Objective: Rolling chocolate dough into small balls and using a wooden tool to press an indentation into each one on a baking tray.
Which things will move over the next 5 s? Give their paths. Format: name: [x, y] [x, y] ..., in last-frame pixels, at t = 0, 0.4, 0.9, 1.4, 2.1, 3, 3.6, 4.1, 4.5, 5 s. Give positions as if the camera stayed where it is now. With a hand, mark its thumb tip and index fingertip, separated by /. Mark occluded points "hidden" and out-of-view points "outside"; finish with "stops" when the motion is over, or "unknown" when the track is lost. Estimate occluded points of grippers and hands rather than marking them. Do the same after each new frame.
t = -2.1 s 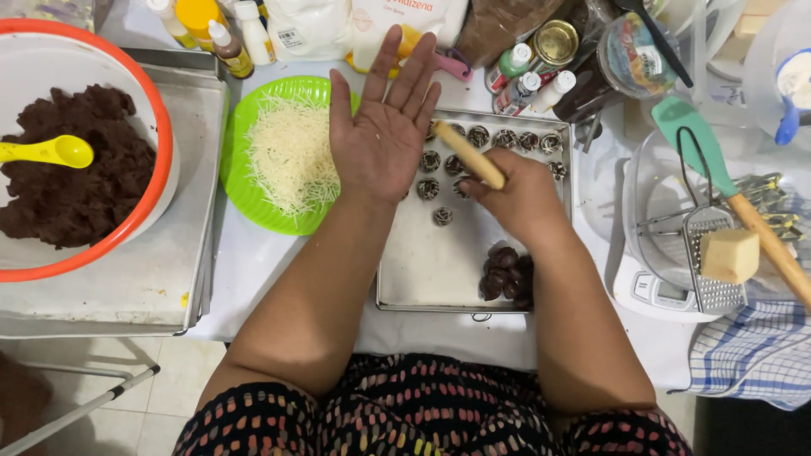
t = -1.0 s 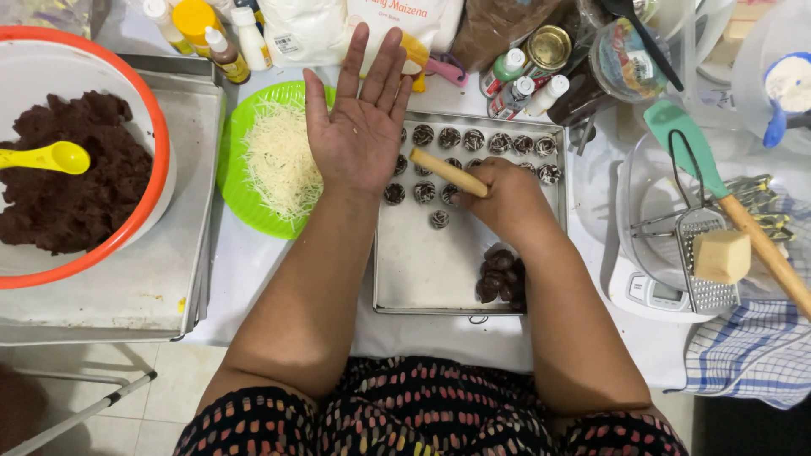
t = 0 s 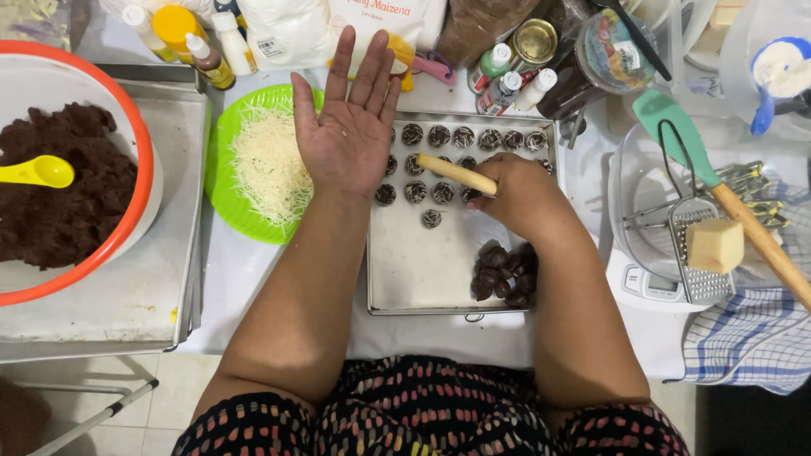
wooden stick tool: [457, 174] [457, 174] [426, 196] [431, 210] [426, 210] [422, 216] [468, 183] [470, 178] [473, 189] [667, 170]
cheese-coated chocolate ball: [431, 219] [431, 219] [431, 219] [431, 219] [431, 219] [441, 207] [448, 199] [437, 180] [436, 185] [390, 154]
left hand: [295, 74]/[349, 34] [284, 74]/[339, 30] [283, 74]/[335, 30] [285, 75]/[338, 32] [285, 74]/[340, 30] [289, 75]/[344, 33] [299, 72]/[354, 33] [413, 106]/[477, 100] [429, 111]/[488, 102] [351, 83]/[416, 56]
right hand: [471, 208]/[472, 186] [456, 198]/[462, 202] [457, 218]/[418, 183] [459, 223]/[424, 197] [456, 225]/[411, 185] [440, 233]/[430, 214] [452, 216]/[451, 191] [443, 195]/[447, 165] [447, 188]/[447, 165] [628, 136]/[614, 138]

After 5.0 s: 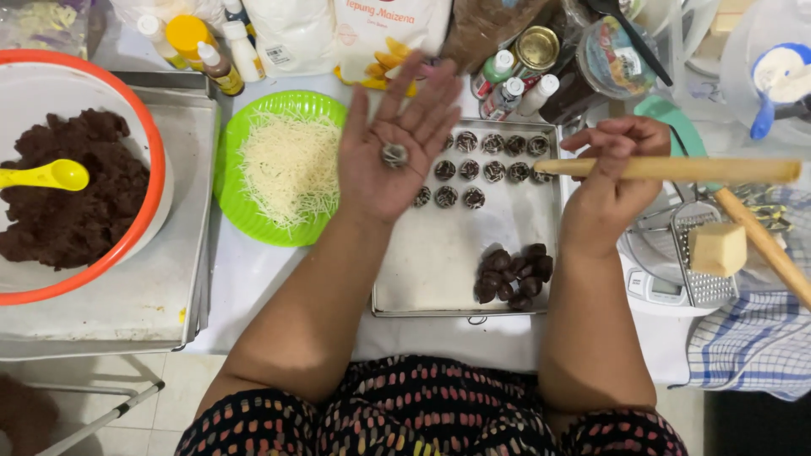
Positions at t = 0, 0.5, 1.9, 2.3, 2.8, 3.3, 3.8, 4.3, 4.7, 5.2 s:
wooden stick tool: [667, 168] [643, 136] [567, 178] [564, 188] [546, 192] [539, 198] [540, 203] [537, 199] [533, 205] [533, 211]
cheese-coated chocolate ball: [394, 155] [372, 144] [438, 187] stops
left hand: [356, 85]/[420, 59] [329, 78]/[384, 45] [436, 113]/[492, 110] [434, 114]/[490, 111] [431, 115]/[492, 108] stops
right hand: [627, 135]/[614, 138] [586, 119]/[616, 111] [496, 191]/[576, 109] [492, 195]/[572, 115] [479, 202]/[524, 156] [465, 202]/[501, 180] [465, 203]/[499, 178] [459, 204]/[497, 180] [457, 201]/[490, 181] [460, 204]/[486, 182]

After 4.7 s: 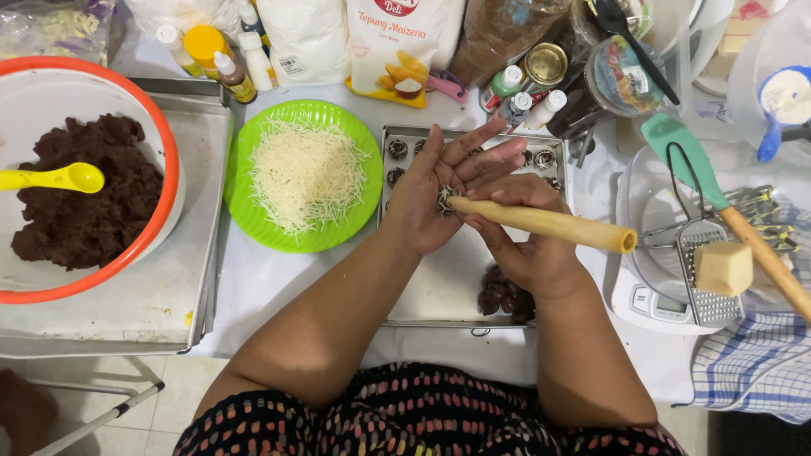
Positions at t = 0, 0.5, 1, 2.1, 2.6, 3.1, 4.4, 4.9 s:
wooden stick tool: [541, 222] [542, 227] [663, 180] [497, 204] [493, 203] [485, 205] [485, 185] [549, 153]
cheese-coated chocolate ball: [446, 201] [448, 202] [450, 201] [460, 214] [442, 195] [445, 195] [448, 198] [525, 190]
left hand: [435, 127]/[499, 122] [437, 128]/[501, 123] [431, 123]/[504, 117] [448, 129]/[527, 130] [416, 118]/[492, 104] [418, 119]/[496, 106] [408, 121]/[476, 108] [366, 102]/[427, 76]
right hand: [466, 215]/[500, 197] [468, 219]/[495, 198] [582, 187]/[594, 172] [485, 218]/[468, 199] [479, 217]/[481, 213] [458, 214]/[465, 177] [454, 203]/[459, 182] [528, 192]/[531, 171]

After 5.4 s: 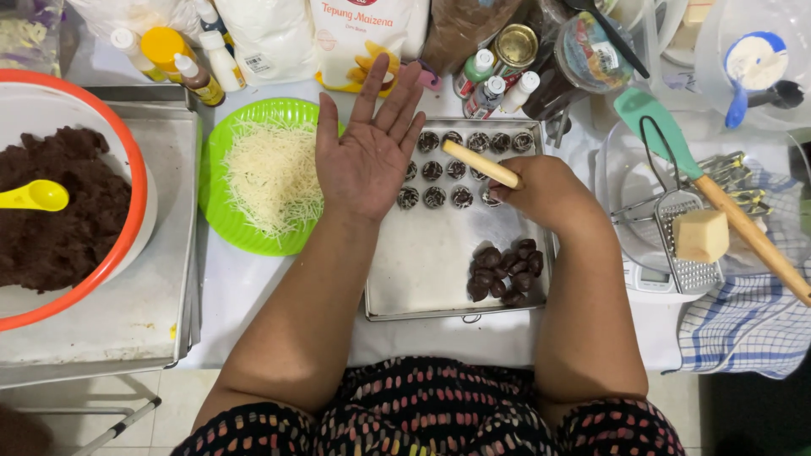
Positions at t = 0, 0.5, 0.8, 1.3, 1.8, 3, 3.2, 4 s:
wooden stick tool: [482, 165] [481, 163] [485, 157] [479, 168] [475, 170] [647, 132] [646, 129] [637, 135]
left hand: [327, 93]/[384, 60] [324, 92]/[384, 59] [327, 93]/[386, 60] [326, 92]/[384, 61] [328, 93]/[386, 61] [281, 84]/[330, 44] [315, 81]/[339, 97] [412, 110]/[418, 100]
right hand: [496, 196]/[495, 190] [491, 194]/[492, 191] [503, 187]/[496, 183] [494, 204]/[492, 189] [492, 205]/[496, 191] [622, 132]/[599, 119] [623, 133]/[597, 119] [614, 140]/[592, 124]

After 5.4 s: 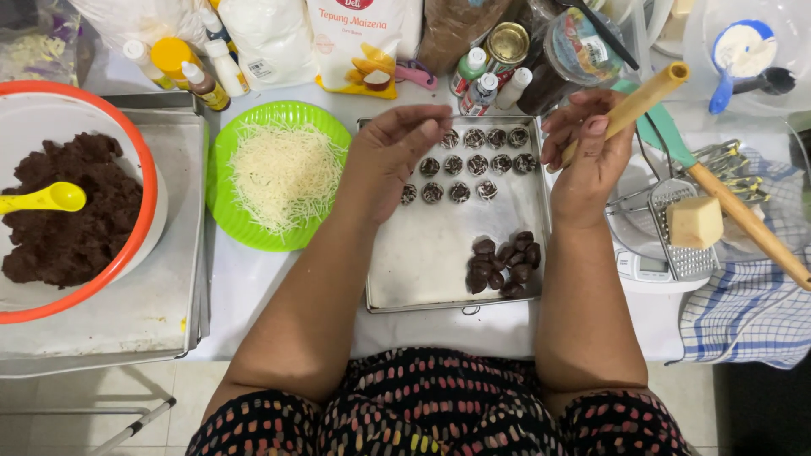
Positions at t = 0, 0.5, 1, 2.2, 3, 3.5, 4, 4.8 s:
wooden stick tool: [623, 114] [613, 112] [560, 127] [416, 212] [407, 223] [413, 212] [429, 208] [416, 232]
left hand: [438, 125]/[438, 107] [405, 106]/[416, 96] [445, 129]/[450, 118] [392, 103]/[464, 104] [349, 98]/[421, 74] [340, 95]/[415, 66] [346, 96]/[413, 72] [306, 81]/[360, 49]
right hand: [607, 120]/[580, 99] [592, 118]/[567, 104] [522, 131]/[522, 115] [417, 183]/[411, 165] [416, 210]/[393, 164] [417, 216]/[396, 154] [410, 221]/[393, 158] [439, 235]/[435, 224]

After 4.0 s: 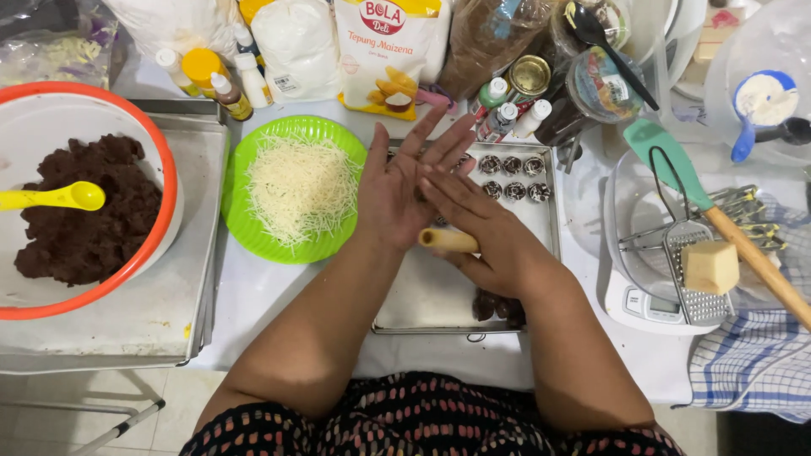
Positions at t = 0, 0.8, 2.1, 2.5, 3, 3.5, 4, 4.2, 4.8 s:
wooden stick tool: [450, 239] [431, 258] hidden [554, 267] stops
plain chocolate dough ball: hidden [378, 168] [412, 186] hidden hidden hidden hidden hidden [429, 202]
left hand: [376, 124]/[442, 106] [339, 109]/[394, 82] [385, 123]/[444, 106] [407, 129]/[475, 117] [401, 127]/[476, 111] [378, 125]/[449, 106] [365, 120]/[436, 93] [401, 136]/[484, 125] [368, 127]/[446, 99]
right hand: [429, 251]/[418, 189] [454, 263]/[450, 252] [533, 206]/[522, 167] [426, 205]/[415, 176] [404, 237]/[402, 178] [416, 220]/[421, 165] [419, 249]/[418, 190] [404, 264]/[400, 210] [435, 256]/[436, 196]

